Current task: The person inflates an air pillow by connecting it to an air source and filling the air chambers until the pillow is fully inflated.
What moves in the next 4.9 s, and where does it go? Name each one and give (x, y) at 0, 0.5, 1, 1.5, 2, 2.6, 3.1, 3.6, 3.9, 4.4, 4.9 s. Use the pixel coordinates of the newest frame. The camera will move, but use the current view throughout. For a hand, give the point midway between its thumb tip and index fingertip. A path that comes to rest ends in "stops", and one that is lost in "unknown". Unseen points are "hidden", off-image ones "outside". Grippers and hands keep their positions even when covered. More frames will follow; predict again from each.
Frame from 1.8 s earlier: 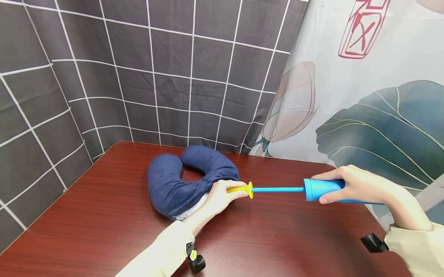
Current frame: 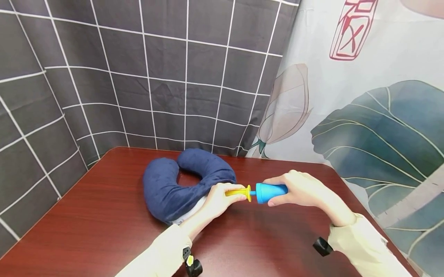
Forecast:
blue hand pump with yellow nozzle: (267, 193) (291, 193) (313, 194) (303, 195) (277, 192) (259, 191) (270, 192) (292, 192) (305, 193) (308, 195) (280, 190)
right hand: (270, 196) (296, 195) (321, 196) (308, 196) (280, 195) (259, 192) (273, 194) (298, 195) (313, 194) (315, 194) (283, 192)

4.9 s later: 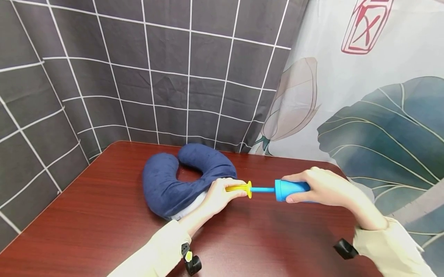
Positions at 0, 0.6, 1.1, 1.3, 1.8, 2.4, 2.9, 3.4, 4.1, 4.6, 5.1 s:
blue hand pump with yellow nozzle: (285, 191) (262, 189) (273, 191) (280, 192) (303, 194) (321, 197) (294, 192) (265, 189) stops
left hand: (250, 190) (250, 189) (250, 189) (251, 190) (250, 191) (250, 191) (249, 189) (250, 189) (250, 188) (249, 188) (232, 186)
right hand: (288, 192) (263, 192) (277, 193) (285, 194) (310, 197) (330, 197) (298, 193) (266, 190) (263, 190) (259, 192) (259, 193)

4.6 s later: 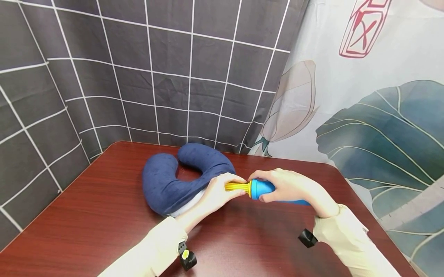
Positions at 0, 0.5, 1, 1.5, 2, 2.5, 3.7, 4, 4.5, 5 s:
blue hand pump with yellow nozzle: (263, 189) (263, 190) (263, 190) (264, 191) (267, 190) (268, 192) (287, 192) (288, 188) (289, 182) (291, 184)
left hand: (248, 187) (232, 185) (216, 186) (216, 186) (217, 186) (218, 187) (213, 185) stops
right hand: (258, 192) (259, 192) (259, 192) (261, 193) (262, 193) (263, 194) (280, 189) (281, 185) (285, 179) (287, 180)

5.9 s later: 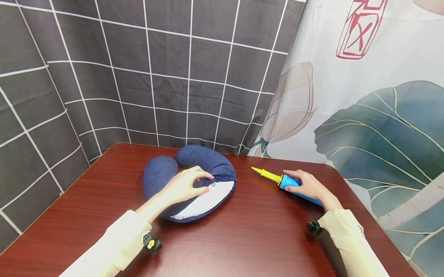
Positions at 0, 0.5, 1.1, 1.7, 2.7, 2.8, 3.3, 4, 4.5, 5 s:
right hand: (288, 180) (287, 173) (247, 175) (225, 181) (218, 184) (218, 185) (217, 187) (214, 187) (213, 189) (212, 191)

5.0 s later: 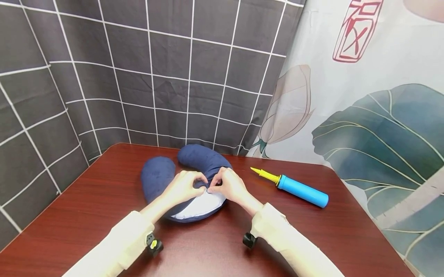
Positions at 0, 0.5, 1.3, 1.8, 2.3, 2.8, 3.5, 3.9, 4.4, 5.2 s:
left hand: (207, 187) (208, 186) (202, 184) (190, 193) (191, 194) (191, 195) (201, 193) (201, 196) stops
right hand: (212, 190) (214, 190) (217, 184) (219, 183) (225, 192) (224, 198) (223, 198) (238, 172) (239, 181) (240, 187)

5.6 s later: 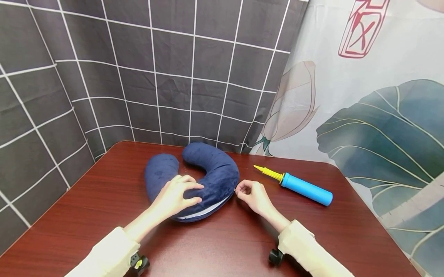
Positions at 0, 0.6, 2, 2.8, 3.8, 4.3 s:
left hand: (204, 195) (207, 192) (212, 188) (218, 187) stops
right hand: (239, 193) (239, 189) (235, 194) (241, 183) (236, 197) (236, 194)

